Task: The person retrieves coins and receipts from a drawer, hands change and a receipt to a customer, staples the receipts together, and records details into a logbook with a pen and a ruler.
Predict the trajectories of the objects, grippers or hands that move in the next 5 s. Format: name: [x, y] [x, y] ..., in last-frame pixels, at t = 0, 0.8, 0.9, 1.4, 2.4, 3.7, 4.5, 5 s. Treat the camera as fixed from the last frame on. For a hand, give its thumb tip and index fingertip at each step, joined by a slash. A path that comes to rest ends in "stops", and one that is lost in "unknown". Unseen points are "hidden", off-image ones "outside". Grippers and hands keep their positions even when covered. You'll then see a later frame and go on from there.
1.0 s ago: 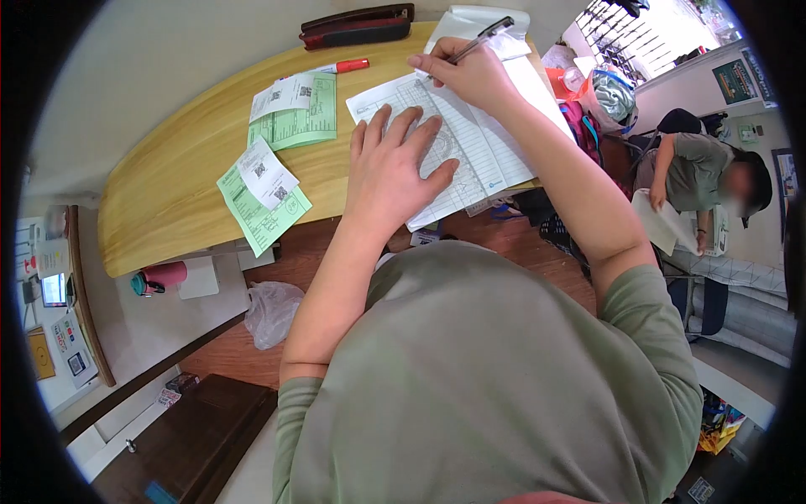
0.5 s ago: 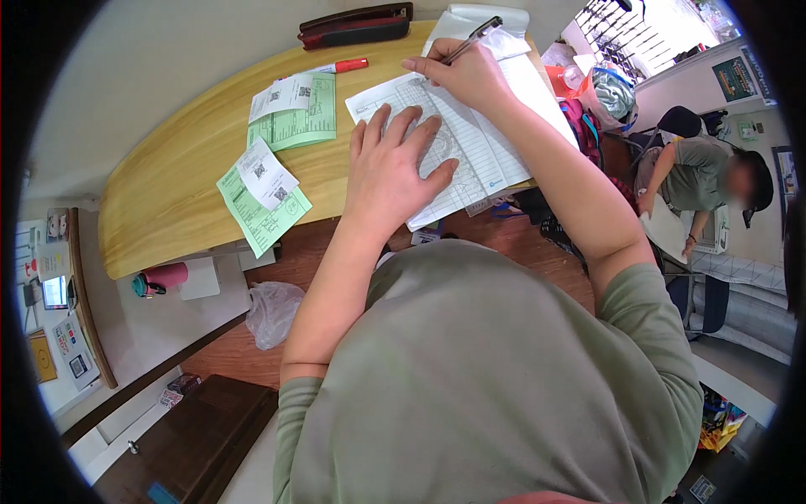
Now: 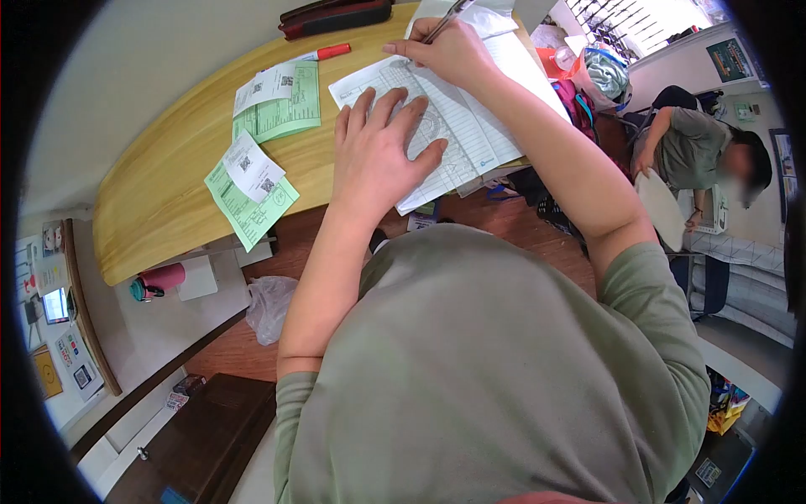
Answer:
black ballpoint pen: [442, 23] [440, 23] [440, 23] [439, 22] [454, 17] [498, 92] [516, 59] [512, 49]
left hand: [437, 144]/[421, 102] [437, 144]/[421, 103] [437, 144]/[422, 102] [437, 145]/[423, 102] [437, 145]/[421, 102] [437, 145]/[421, 102] [458, 134]/[439, 91] [459, 134]/[441, 92]
right hand: [386, 50]/[421, 54] [388, 49]/[421, 55] [388, 48]/[421, 54] [389, 47]/[422, 53] [396, 41]/[421, 51] [445, 124]/[469, 128] [456, 42]/[443, 43] [455, 35]/[440, 35]

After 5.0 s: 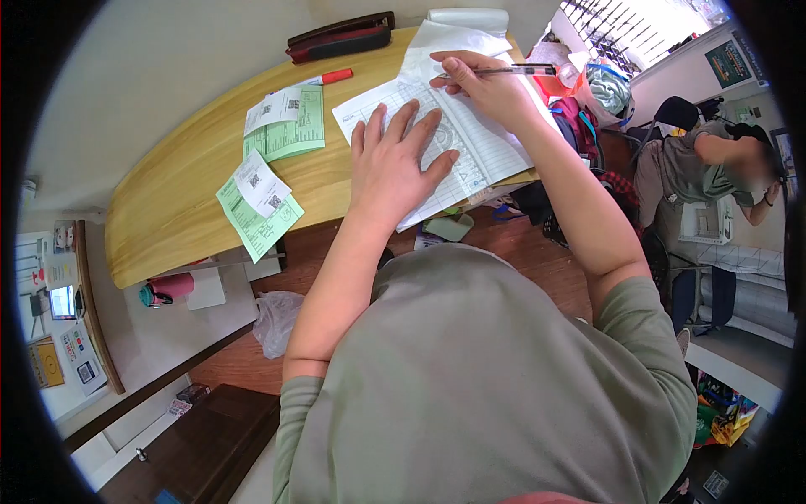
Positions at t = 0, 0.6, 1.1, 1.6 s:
black ballpoint pen: [501, 71] [472, 45] [477, 47] [464, 39]
loose white paper sheet: [451, 42] [442, 38] [427, 39] [441, 22]
right hand: [446, 60]/[434, 60] [411, 52]/[410, 58] [415, 51]/[430, 66] [402, 52]/[426, 64]

